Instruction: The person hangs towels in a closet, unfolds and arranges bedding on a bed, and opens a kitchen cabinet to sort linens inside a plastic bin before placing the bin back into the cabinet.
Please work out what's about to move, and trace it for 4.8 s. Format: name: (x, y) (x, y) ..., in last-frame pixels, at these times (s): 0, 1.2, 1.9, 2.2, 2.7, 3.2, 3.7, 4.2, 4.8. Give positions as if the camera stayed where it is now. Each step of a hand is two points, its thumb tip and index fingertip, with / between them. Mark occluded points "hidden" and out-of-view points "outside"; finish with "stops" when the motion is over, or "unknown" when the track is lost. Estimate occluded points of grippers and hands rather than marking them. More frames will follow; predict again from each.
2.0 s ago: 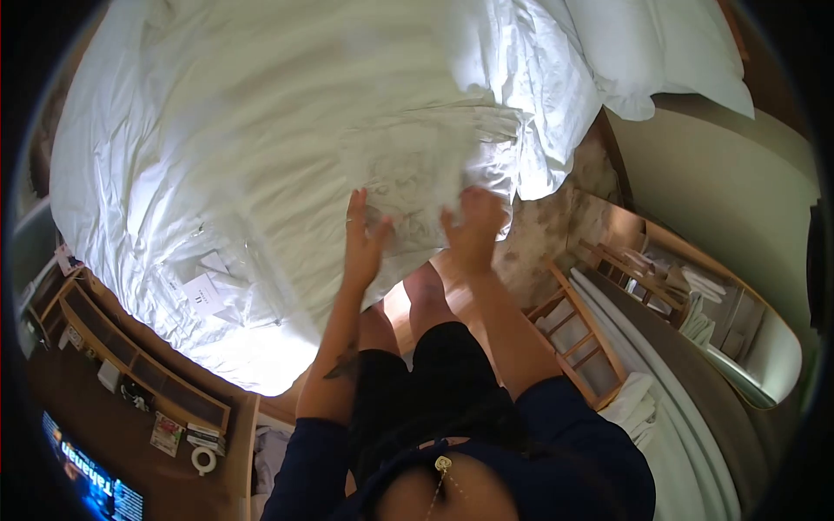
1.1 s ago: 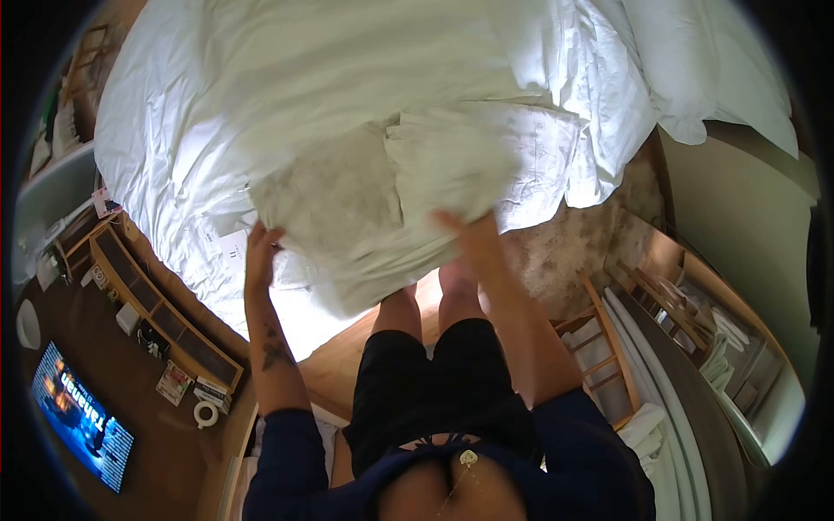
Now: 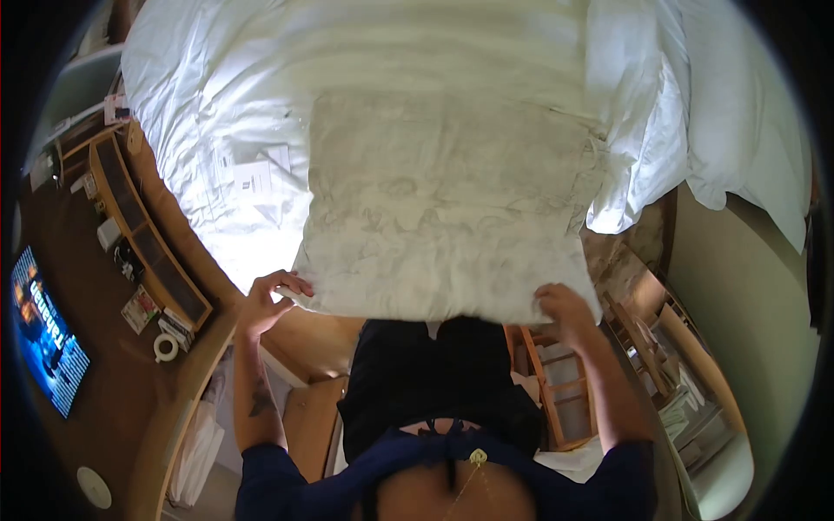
pale patterned bed linen: (446, 215) (450, 236) (488, 227) (459, 195) (445, 188) (445, 192) (446, 194) (446, 226) (466, 266)
left hand: (294, 298)/(299, 289) (425, 360)/(433, 354) (364, 261)/(378, 236) (339, 183)/(353, 162) (347, 189)/(324, 184) (352, 235)/(332, 231) (352, 272)/(343, 261) (318, 300)/(306, 272) (176, 270)/(175, 236)
right hand: (546, 312)/(544, 304) (579, 242)/(546, 227) (514, 344)/(513, 311) (485, 269)/(491, 247) (543, 239)/(570, 217) (526, 248)/(541, 232) (535, 253)/(542, 243) (574, 304)/(573, 286) (727, 305)/(759, 240)

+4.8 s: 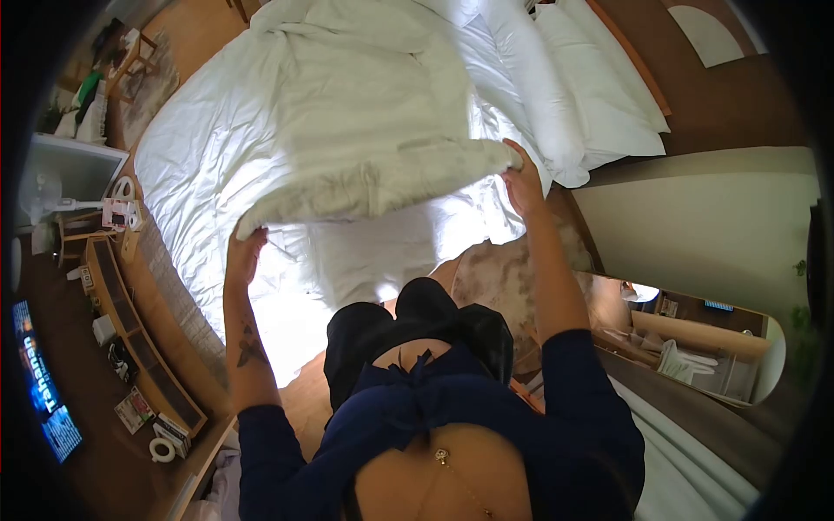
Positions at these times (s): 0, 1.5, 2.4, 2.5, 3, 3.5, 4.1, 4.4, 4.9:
pale patterned bed linen: (378, 185) (376, 222) (380, 205) (378, 204) (368, 208) (388, 220) (392, 225) (365, 223) (375, 233)
left hand: (261, 228)/(261, 215) (349, 317)/(347, 309) (315, 229)/(308, 223) (312, 230)/(306, 224) (379, 276)/(384, 268) (311, 221)/(287, 214) (329, 227)/(330, 222) (292, 244)/(297, 244) (339, 306)/(327, 309)
right hand: (503, 171)/(502, 141) (487, 218)/(493, 228) (408, 206)/(419, 194) (396, 204)/(405, 198) (400, 203)/(387, 215) (430, 276)/(432, 270) (413, 274)/(420, 265) (340, 214)/(339, 210) (462, 252)/(473, 254)

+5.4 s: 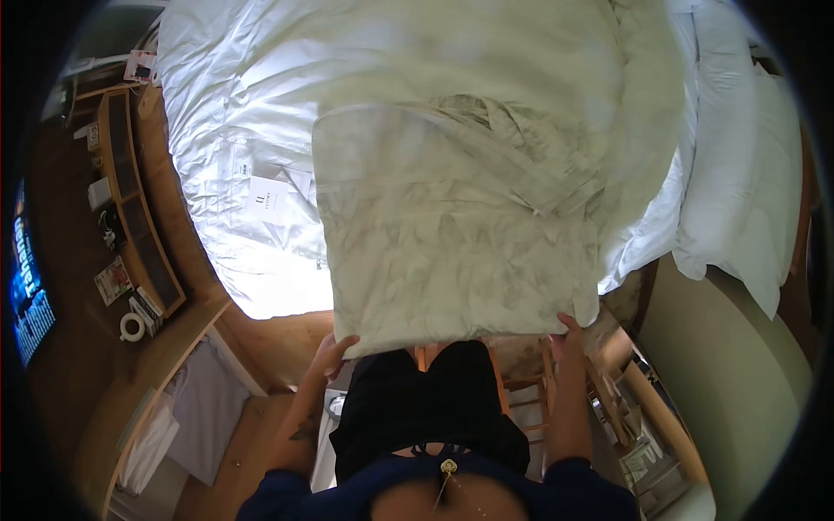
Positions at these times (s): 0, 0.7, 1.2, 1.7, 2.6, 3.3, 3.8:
pale patterned bed linen: (456, 228) (461, 153) (486, 155) (327, 430) (437, 217) (465, 163) (395, 237)
left hand: (356, 333)/(355, 328) (340, 151)/(312, 150) (349, 162)/(333, 160) (295, 136)/(350, 115) (268, 245)/(312, 229) (408, 162)/(399, 157) (394, 242)/(391, 229)
right hand: (563, 309)/(563, 299) (553, 209)/(542, 213) (586, 189)/(586, 171) outside/(541, 409) (525, 280)/(509, 242) (521, 187)/(536, 183) (485, 229)/(494, 206)

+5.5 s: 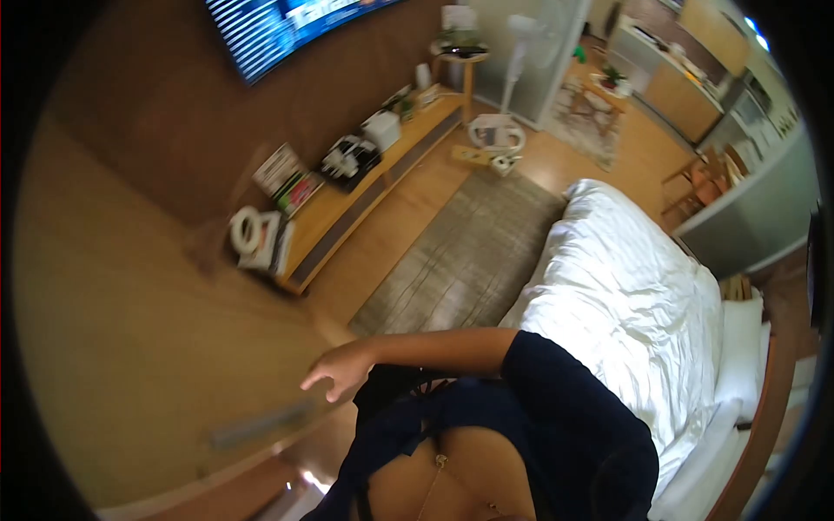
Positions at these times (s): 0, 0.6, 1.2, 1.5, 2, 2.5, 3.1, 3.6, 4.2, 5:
wooden cabinet door: hidden (666, 90) (666, 90) (666, 90) (666, 90) (666, 90) (666, 90) (667, 86) (643, 78) (647, 80)
left hand: (364, 430)/(366, 431) (423, 117)/(422, 116) (564, 98)/(561, 101) (601, 79)/(598, 82) (635, 93)/(633, 96) (677, 81)/(675, 83) (692, 91)/(690, 88) (692, 92)/(691, 89) (666, 70)/(667, 70) (653, 87)/(652, 84)
right hand: (336, 393)/(308, 378) (602, 241)/(599, 242) (642, 140)/(639, 143) (633, 175)/(630, 179) (690, 137)/(689, 138) (704, 117)/(703, 118) (702, 111)/(701, 111) (694, 118)/(693, 118) (676, 112)/(675, 112) (655, 104)/(655, 103)

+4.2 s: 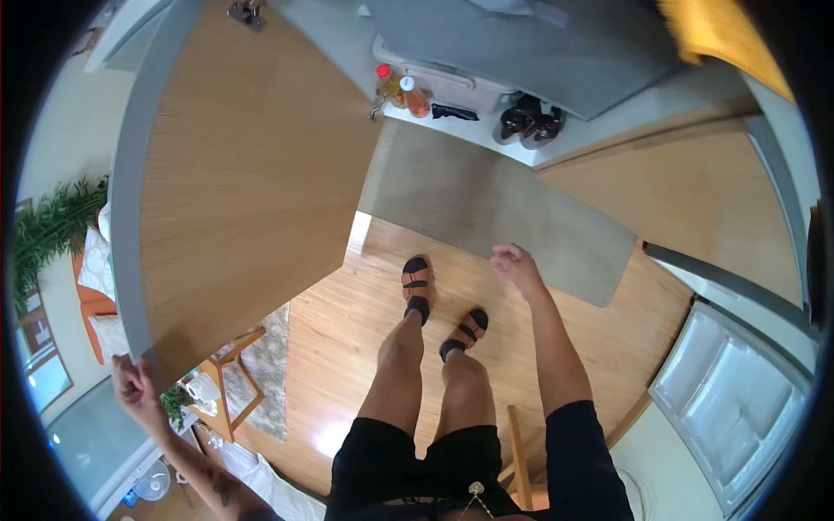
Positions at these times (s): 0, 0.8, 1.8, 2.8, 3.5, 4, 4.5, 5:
wooden cabinet door: (241, 189) (266, 163) stops
red-capped oil bottle: (390, 86) (391, 91) (573, 218) stops
white-capped bottle of orange liquid: (414, 98) (414, 98) (591, 227) stops
folded black plastic bag: (455, 112) (438, 121) (591, 232) (541, 125) (547, 189) (540, 211) (476, 236) (483, 237)
dark brown spray bottle: (512, 122) (512, 122) (512, 122) (517, 122) (524, 169) (520, 200) (506, 213) (506, 213)
gray plastic storage bin: (446, 86) (446, 86) (446, 86) (457, 101) (429, 172) (417, 228) (414, 233) (408, 236)
gray bin lid with squeegee and cloths: (440, 65) (440, 65) (440, 65) (460, 62) (428, 162) (416, 222) (408, 230) (396, 246)
left hand: (141, 359)/(141, 378) (392, 77)/(380, 64) (574, 224)/(584, 215) (437, 71)/(434, 68) (373, 221)/(383, 213) (362, 289)/(371, 277) (357, 292)/(355, 288) (328, 277)/(324, 269)
right hand: (497, 253)/(494, 247) (446, 127)/(450, 118) (582, 216)/(590, 216) (520, 117)/(545, 105) (536, 178)/(545, 182) (533, 204)/(547, 205) (461, 228)/(471, 223) (465, 233)/(474, 244)

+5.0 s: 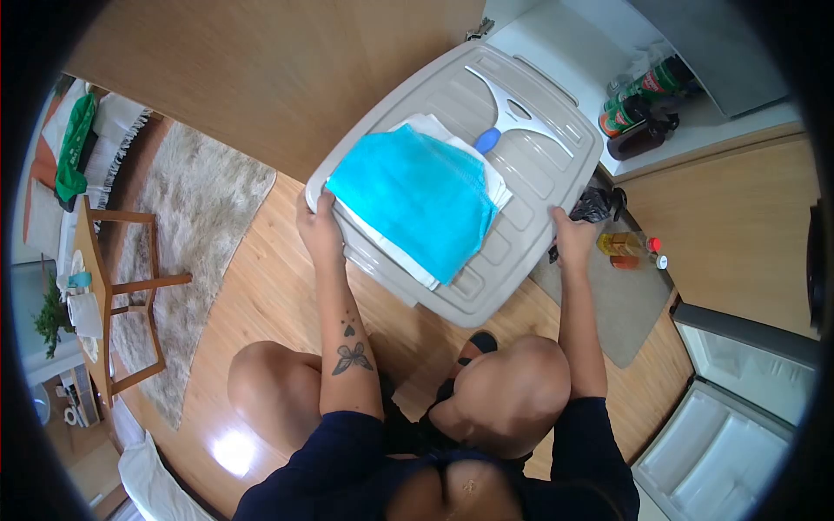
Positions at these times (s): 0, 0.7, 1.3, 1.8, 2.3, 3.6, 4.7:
folded black plastic bag: (589, 208) (563, 79) (630, 90) (374, 255) (333, 263) (329, 292) (329, 292)
gray bin lid with squeegee and cloths: (456, 182) (449, 181) (460, 178) (275, 283) (289, 303) (317, 299) (317, 299)
cream folded sheet: hidden hidden hidden (508, 123) (508, 123) (521, 104) (543, 124)
white folded linen: hidden hidden hidden (451, 206) (451, 206) (451, 206) (395, 160)
left hand: (325, 188)/(321, 179) (324, 177)/(325, 169) (295, 142)/(313, 140) (163, 272)/(173, 264) (207, 321)/(212, 322) (428, 203)/(419, 164) (429, 152)/(422, 148)
right hand: (553, 204)/(557, 225) (558, 84)/(573, 86) (612, 92)/(613, 108) (355, 273)/(369, 285) (330, 268)/(344, 246) (562, 104)/(563, 87) (514, 225)/(532, 200)

